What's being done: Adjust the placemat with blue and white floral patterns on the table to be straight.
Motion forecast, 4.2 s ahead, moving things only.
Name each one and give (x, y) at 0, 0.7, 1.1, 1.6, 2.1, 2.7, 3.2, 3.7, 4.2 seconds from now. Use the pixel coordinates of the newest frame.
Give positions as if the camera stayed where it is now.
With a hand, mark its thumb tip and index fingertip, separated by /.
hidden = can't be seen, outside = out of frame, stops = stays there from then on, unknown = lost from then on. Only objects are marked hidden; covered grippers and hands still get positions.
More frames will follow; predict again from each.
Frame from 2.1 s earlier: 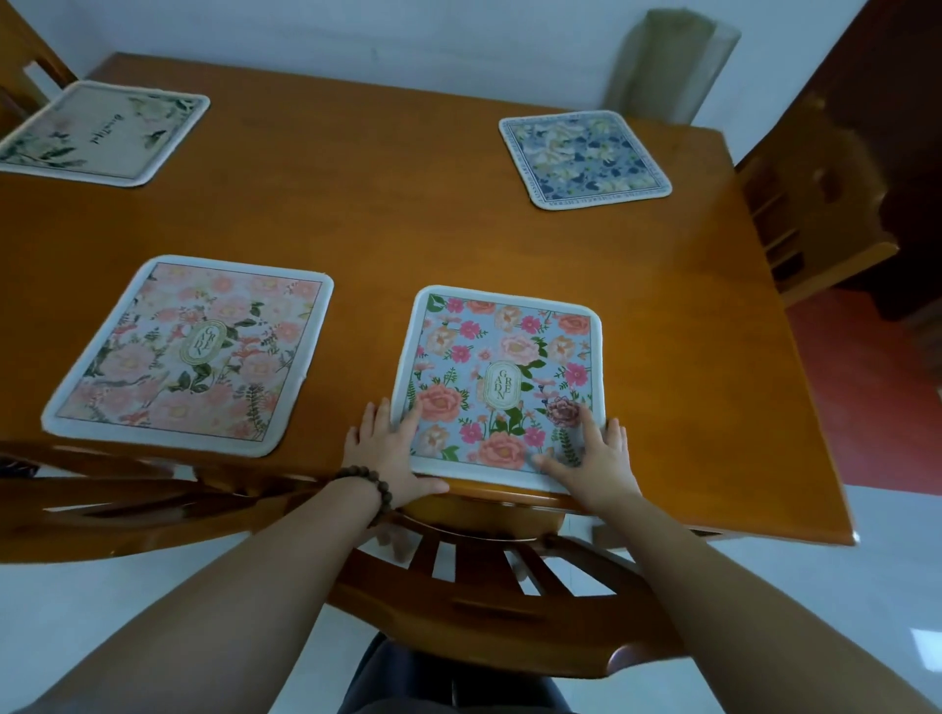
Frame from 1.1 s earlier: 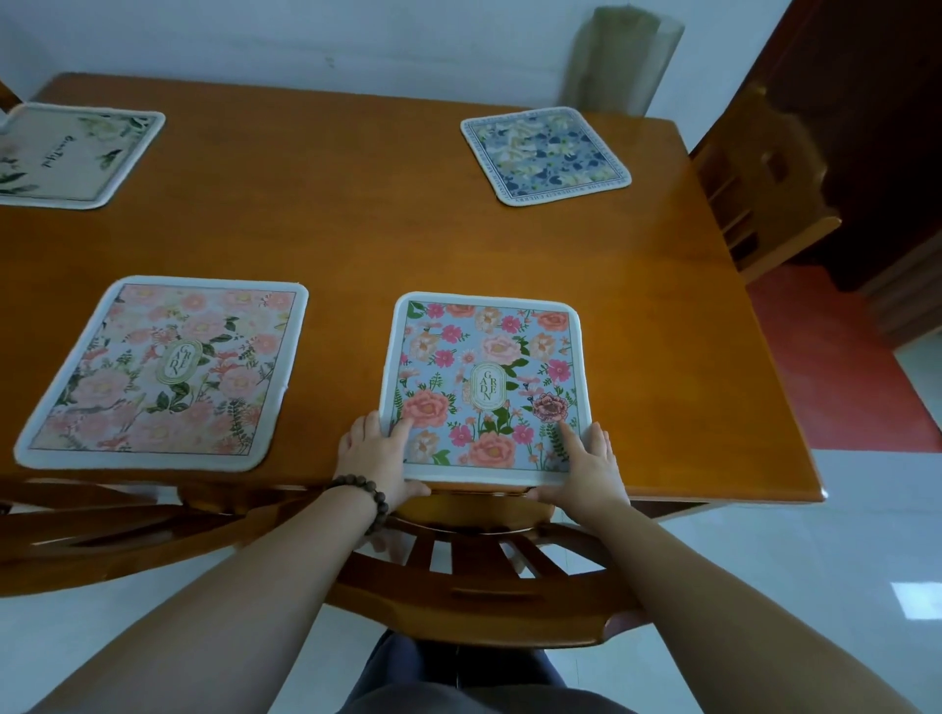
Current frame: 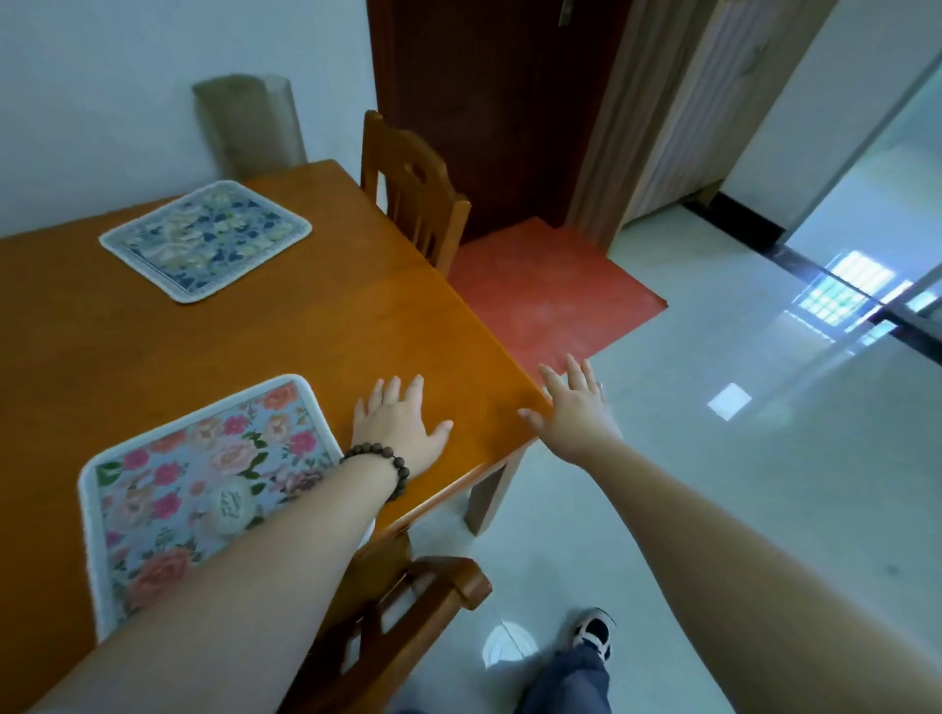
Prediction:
blue placemat with white lilies and lettered border: (206, 237) (206, 237) (206, 237) (206, 237) (206, 237) (206, 237) (222, 237) (237, 244) (306, 265)
left hand: (449, 413)/(418, 368) (562, 283)/(519, 261) (480, 233)/(435, 224) (377, 180)/(334, 185) (314, 194)/(278, 211) (282, 196)/(255, 221) (195, 232)/(147, 256) (210, 250)/(174, 276) (305, 268)/(286, 302)
right hand: (519, 400)/(544, 357) (611, 277)/(607, 250) (546, 215)/(538, 192) (422, 128)/(406, 111) (315, 153)/(289, 147) (279, 182)/(251, 186) (202, 199)/(167, 190) (220, 210)/(187, 205) (281, 233)/(241, 234)

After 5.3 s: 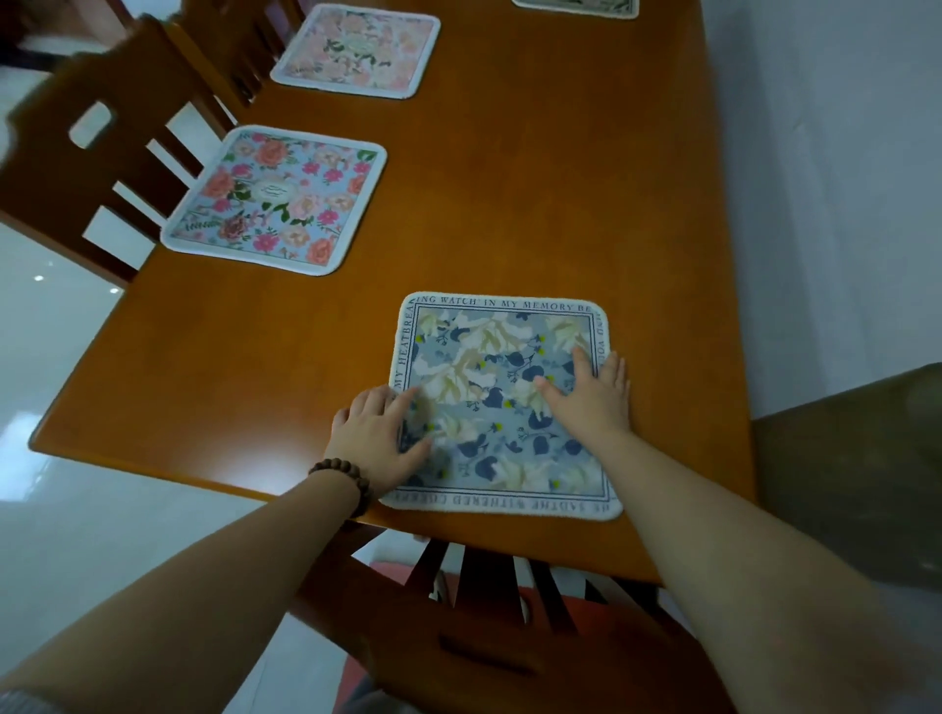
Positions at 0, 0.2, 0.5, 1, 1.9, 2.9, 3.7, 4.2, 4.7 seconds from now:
blue placemat with white lilies and lettered border: (500, 400) (498, 392) (490, 395) (492, 394) (510, 411) (526, 406) (517, 395) (519, 405) (520, 421)
left hand: (430, 437)/(415, 385) (423, 450)/(417, 399) (418, 378)/(406, 322) (438, 360)/(423, 316) (440, 397)/(448, 344) (429, 449)/(431, 385) (461, 518)/(421, 400) (450, 546)/(438, 424) (450, 541)/(429, 422)
right hand: (537, 376)/(579, 344) (520, 339)/(547, 303) (521, 350)/(572, 310) (525, 410)/(600, 398) (532, 379)/(586, 345) (565, 363)/(586, 330) (546, 458)/(617, 410) (535, 557)/(592, 458) (545, 556)/(599, 459)

